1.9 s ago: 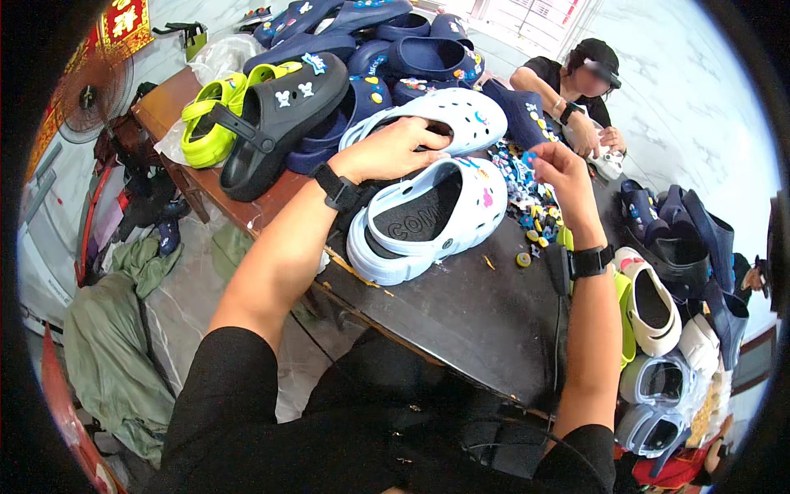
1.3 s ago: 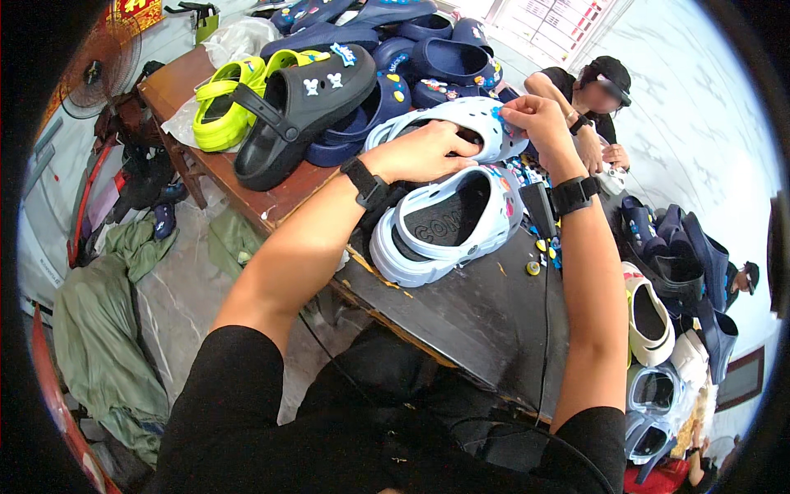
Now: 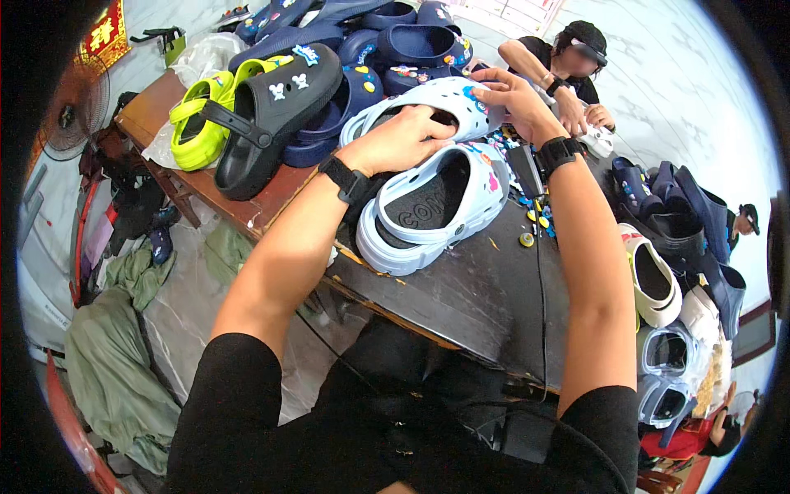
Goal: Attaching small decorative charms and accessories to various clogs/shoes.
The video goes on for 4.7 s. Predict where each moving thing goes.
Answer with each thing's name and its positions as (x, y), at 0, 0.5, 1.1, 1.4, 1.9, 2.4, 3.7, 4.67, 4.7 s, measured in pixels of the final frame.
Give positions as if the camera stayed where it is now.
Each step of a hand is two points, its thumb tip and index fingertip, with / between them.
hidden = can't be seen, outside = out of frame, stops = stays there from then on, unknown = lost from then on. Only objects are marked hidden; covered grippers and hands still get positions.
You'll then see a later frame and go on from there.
left hand: (451, 148)/(458, 138) (449, 147)/(456, 137) (444, 148)/(455, 137) (440, 149)/(454, 138) (435, 152)/(448, 136) (437, 146)/(441, 127) (448, 141)/(433, 121) (445, 141)/(437, 119) (447, 140)/(439, 119)
right hand: (476, 90)/(475, 81) (473, 89)/(472, 87) (465, 103)/(457, 79) (463, 105)/(457, 82) (526, 94)/(521, 78) (531, 194)/(531, 189) (523, 193)/(523, 186) (529, 169)/(532, 164) (531, 162)/(534, 158)

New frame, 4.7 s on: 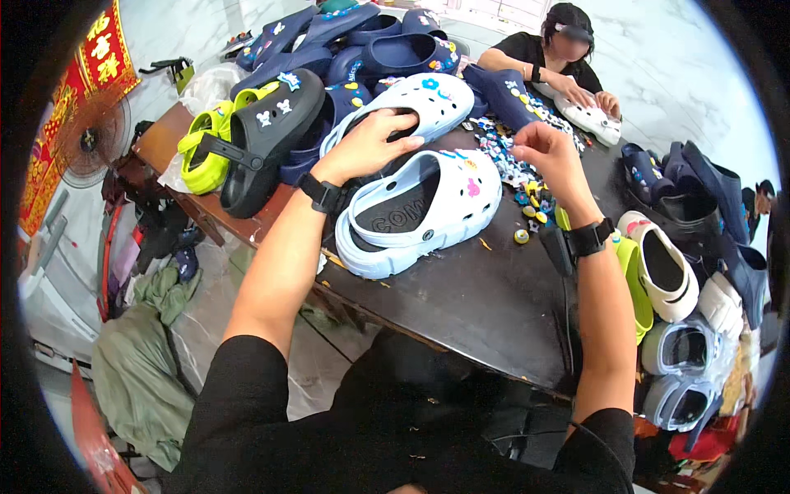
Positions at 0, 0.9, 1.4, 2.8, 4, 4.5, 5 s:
light blue clog with blue flower charm: (410, 109) (398, 107) (400, 109) (402, 110) (393, 109) (410, 109) (414, 112)
star charm: (512, 151) (443, 113) (442, 116) (445, 119) (432, 112) (441, 120) (441, 120)
left hand: (420, 145)/(413, 125) (422, 147)/(424, 131) (420, 153)/(422, 136) (419, 151)/(424, 134) (408, 150)/(415, 141) (419, 140)/(417, 134) (420, 153)/(402, 146)
right hand: (512, 155)/(515, 150) (453, 115)/(452, 110) (449, 118)/(443, 65) (448, 120)/(435, 78) (436, 110)/(426, 64) (532, 129)/(529, 118) (503, 189)/(494, 174)

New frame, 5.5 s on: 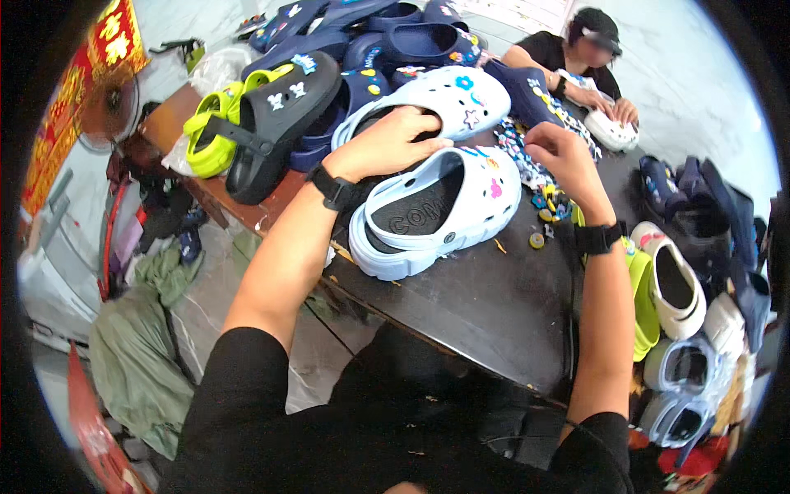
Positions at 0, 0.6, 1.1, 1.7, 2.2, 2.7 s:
light blue clog with blue flower charm: (432, 104) (408, 112) (410, 113) (408, 110) (408, 116) (424, 102)
small round charm: (528, 148) (438, 88) (449, 89) (447, 91) (446, 96) (439, 89)
left hand: (453, 150)/(441, 140) (461, 153)/(450, 141) (462, 153)/(460, 137) (460, 151)/(460, 133) (457, 152)/(457, 139) (464, 151)/(462, 130)
right hand: (535, 151)/(534, 146) (447, 84)/(452, 79) (462, 93)/(455, 87) (478, 94)/(450, 89) (468, 90)/(453, 96) (524, 94)/(509, 73)

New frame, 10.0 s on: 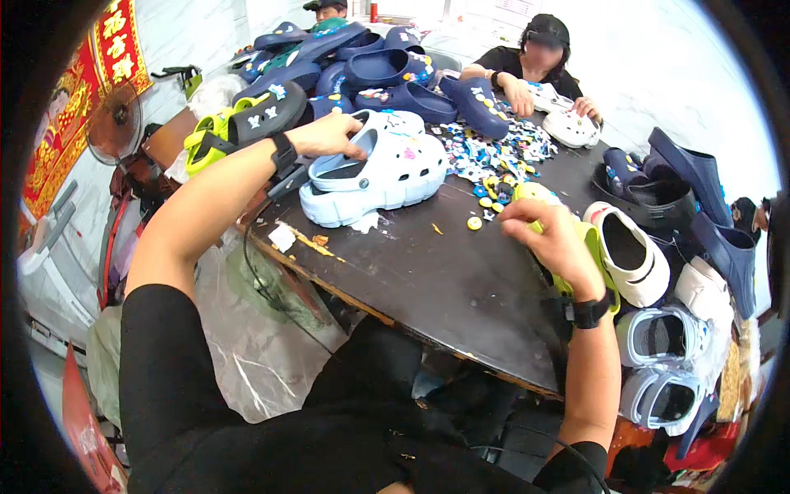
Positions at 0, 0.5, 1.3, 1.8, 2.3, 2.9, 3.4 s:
light blue clog with blue flower charm: (380, 126) (498, 112) (625, 121) (657, 181) (619, 156) stops
light blue clog with pink charm: (374, 180) (444, 113) (612, 143) (639, 185) (585, 160) stops
left hand: (362, 158)/(359, 146) (372, 94)/(376, 95) (586, 127)/(571, 123) (604, 157)/(595, 156) (504, 122)/(504, 120) (394, 119)/(400, 115) (410, 142)/(417, 140)
right hand: (509, 229)/(507, 221) (490, 265)/(488, 250) (482, 279)/(479, 248) (479, 281)/(472, 247) (488, 280)/(477, 249) stops

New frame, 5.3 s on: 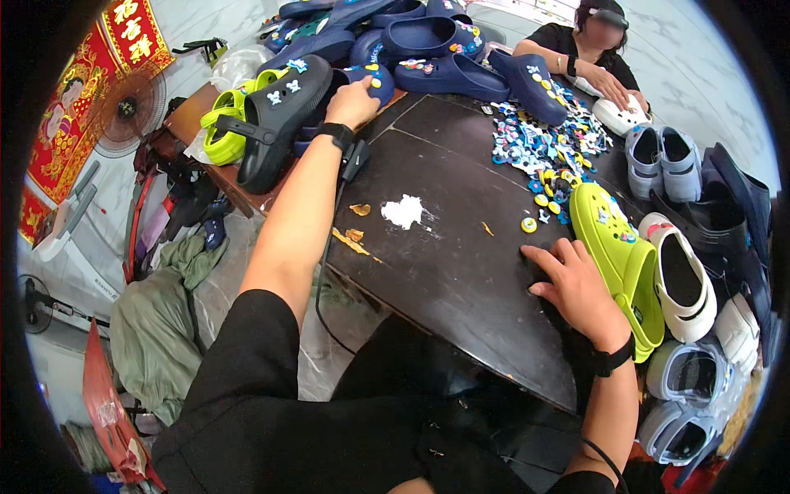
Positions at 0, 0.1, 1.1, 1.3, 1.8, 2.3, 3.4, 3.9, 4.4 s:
navy clog with charms: (360, 94) (365, 94) (426, 59) (487, 104) (499, 141) (502, 137) (508, 138) (498, 136) (492, 119)
left hand: (374, 91)/(374, 76) (363, 92)/(369, 74) (410, 60)/(413, 35) (465, 109)/(482, 86) (487, 120)/(491, 114) (522, 150)/(527, 148) (517, 177)/(522, 161) (512, 189)/(523, 168) (515, 141)/(521, 122)
right hand: (543, 292)/(536, 252) (540, 291)/(533, 250) (539, 288)/(534, 248) (539, 289)/(534, 249) (540, 289)/(534, 249) (541, 286)/(535, 247) (544, 190)/(551, 192) (542, 155)/(547, 159) (542, 143)/(552, 146)

